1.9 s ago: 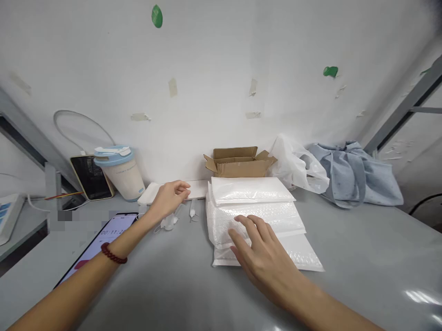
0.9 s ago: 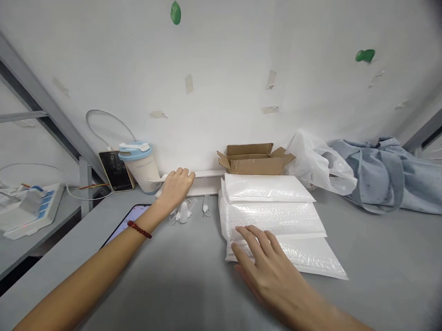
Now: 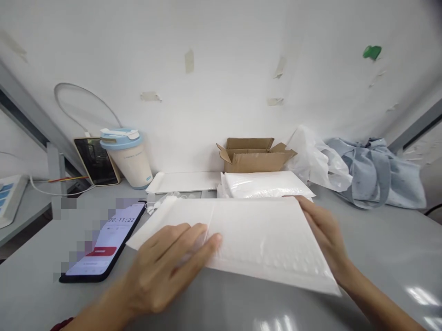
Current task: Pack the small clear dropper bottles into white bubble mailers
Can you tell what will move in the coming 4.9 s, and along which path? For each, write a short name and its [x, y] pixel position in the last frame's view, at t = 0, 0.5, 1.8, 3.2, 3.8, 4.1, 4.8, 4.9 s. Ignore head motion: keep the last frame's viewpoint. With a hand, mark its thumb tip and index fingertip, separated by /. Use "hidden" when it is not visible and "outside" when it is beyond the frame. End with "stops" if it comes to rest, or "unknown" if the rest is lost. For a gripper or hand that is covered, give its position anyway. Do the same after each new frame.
white bubble mailer: [238, 237] [245, 272] [261, 270] [268, 260] [265, 258] [263, 259] [262, 264] [263, 264]
left hand: [197, 249]/[214, 242] [233, 291]/[232, 267] [212, 238]/[191, 253] [208, 242]/[213, 246] [179, 218]/[173, 229] [165, 214]/[161, 228] [198, 225]/[199, 234] [195, 216]/[203, 211]
right hand: [296, 205]/[276, 208] [263, 248]/[252, 233] [249, 279]/[230, 259] [255, 270]/[236, 239] [255, 270]/[236, 241] [253, 270]/[235, 239] [252, 278]/[231, 246] [251, 276]/[232, 245]

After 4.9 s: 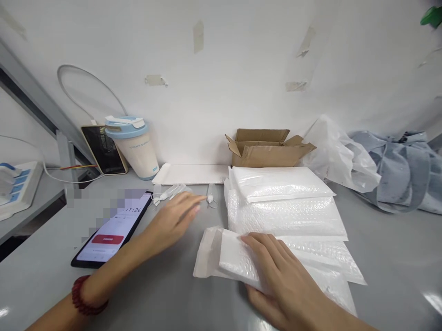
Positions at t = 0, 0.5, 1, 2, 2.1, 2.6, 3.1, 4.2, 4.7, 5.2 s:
white bubble mailer: [275, 268] [275, 264] [275, 263] [278, 285] [278, 283] [264, 285] [268, 284] [272, 286] [274, 286] [335, 235]
small clear dropper bottle: [211, 193] [200, 198] [212, 237] hidden hidden hidden hidden hidden hidden hidden
left hand: [200, 211]/[209, 205] [191, 203]/[193, 206] [203, 229]/[200, 229] [219, 276]/[212, 278] [219, 270]/[210, 273] [211, 246]/[198, 254] [215, 247]/[211, 259] [207, 291]/[220, 272] [211, 276]/[234, 266] [252, 206]/[244, 230]
right hand: [259, 277]/[240, 243] [257, 274]/[241, 241] [258, 272]/[242, 240] [261, 306]/[229, 265] [261, 304]/[231, 263] [253, 318]/[228, 286] outside/[217, 278] [240, 312]/[216, 294] [252, 307]/[219, 293] unknown

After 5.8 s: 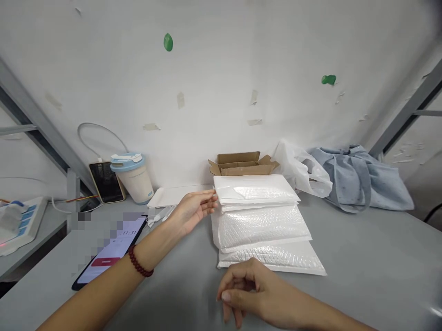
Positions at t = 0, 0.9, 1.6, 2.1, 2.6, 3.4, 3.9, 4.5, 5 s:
white bubble mailer: [181, 195] [183, 195] [190, 224] [221, 268] [219, 288] [230, 292] [235, 277] [235, 268] [235, 270]
small clear dropper bottle: [172, 217] [172, 217] [172, 217] [172, 217] [172, 217] [172, 217] [172, 217] [175, 217] [190, 261]
left hand: [215, 195]/[217, 194] [182, 199]/[190, 198] [169, 222]/[178, 210] [203, 279]/[218, 265] [209, 282]/[209, 263] [199, 276]/[197, 282] [201, 260]/[192, 270] [171, 224]/[168, 230] [179, 268]/[179, 274]
right hand: [220, 298]/[223, 308] [216, 294]/[218, 305] [235, 238]/[226, 245] [237, 247]/[234, 236] outside/[216, 257] [221, 320]/[208, 262] [228, 292]/[211, 263] [229, 279]/[220, 245] [228, 281]/[218, 246]

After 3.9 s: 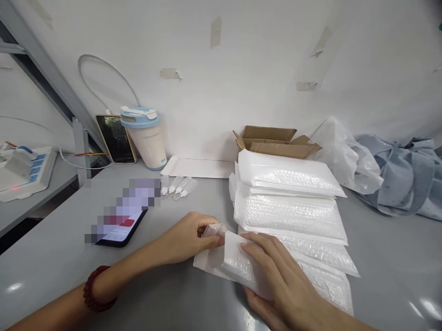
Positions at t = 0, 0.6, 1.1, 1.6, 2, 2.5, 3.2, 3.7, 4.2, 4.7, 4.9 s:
white bubble mailer: [273, 269] [273, 259] [272, 260] [271, 268] [271, 267] [270, 268] [271, 274] [256, 274] [262, 272] [266, 273] [268, 273]
small clear dropper bottle: [189, 188] [191, 188] [213, 238] hidden hidden hidden hidden hidden hidden hidden hidden
small clear dropper bottle: [182, 186] [182, 186] [182, 186] [182, 186] [186, 187] [204, 223] hidden hidden hidden hidden hidden
left hand: [225, 240]/[213, 247] [187, 195]/[182, 199] [201, 244]/[200, 250] [203, 213]/[207, 219] [182, 197]/[177, 209] [192, 210]/[185, 216] [221, 246]/[226, 264] [215, 225]/[199, 234] [217, 250]/[231, 252] unknown
right hand: [257, 279]/[241, 247] [255, 264]/[250, 228] [253, 265]/[246, 229] [251, 273]/[242, 235] [252, 273]/[243, 236] [251, 272]/[241, 234] [253, 279]/[239, 240] [238, 325]/[224, 267] [238, 321]/[221, 262] [255, 286]/[240, 290] [261, 288]/[244, 294]

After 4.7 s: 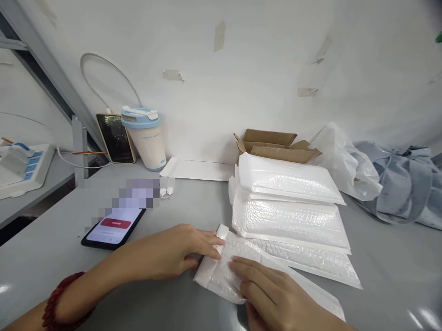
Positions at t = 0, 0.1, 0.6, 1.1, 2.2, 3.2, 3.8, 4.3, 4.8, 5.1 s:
white bubble mailer: [266, 280] [268, 281] [293, 231] [301, 162] [299, 175] stops
white bubble mailer: [198, 169] [198, 169] [198, 169] [198, 169] [208, 161] [212, 258] [214, 269] [246, 274] [277, 258] [276, 268]
right hand: [255, 295]/[239, 298] [261, 297]/[243, 304] [282, 243]/[262, 259] [293, 262]/[277, 315] [271, 271]/[261, 296] [238, 297]/[230, 260] outside/[221, 267] [289, 257]/[272, 218] [257, 295]/[251, 236] [255, 279]/[243, 234]

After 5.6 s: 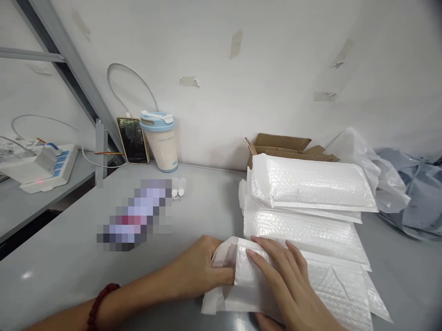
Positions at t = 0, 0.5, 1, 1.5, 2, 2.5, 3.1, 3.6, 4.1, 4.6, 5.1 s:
white bubble mailer: [290, 285] [284, 280] [289, 271] [289, 264] [288, 261] [287, 261] [290, 270] [285, 266] [284, 266] [284, 267] [281, 271]
small clear dropper bottle: [182, 188] [182, 188] [182, 188] [185, 189] [208, 205] [223, 231] hidden hidden hidden hidden hidden
small clear dropper bottle: [175, 188] [175, 188] [175, 188] [175, 188] [175, 188] [175, 188] [175, 188] [175, 188] [181, 187] [193, 182] [222, 245]
left hand: [237, 280]/[228, 279] [227, 255]/[222, 267] [203, 209]/[195, 210] [178, 197]/[173, 207] [198, 207]/[198, 211] [215, 233]/[221, 241] [221, 235]/[226, 248] [197, 199]/[201, 196] [179, 197]/[173, 205] [173, 185]/[170, 197] [219, 243]/[219, 259]
right hand: [269, 295]/[248, 253] [266, 288]/[247, 265] [275, 269]/[257, 249] [278, 268]/[261, 245] [276, 265]/[263, 238] [273, 265]/[262, 238] [272, 273]/[259, 240] [271, 274]/[258, 242] [273, 276]/[260, 243] [274, 276]/[260, 242] [273, 280]/[257, 246]

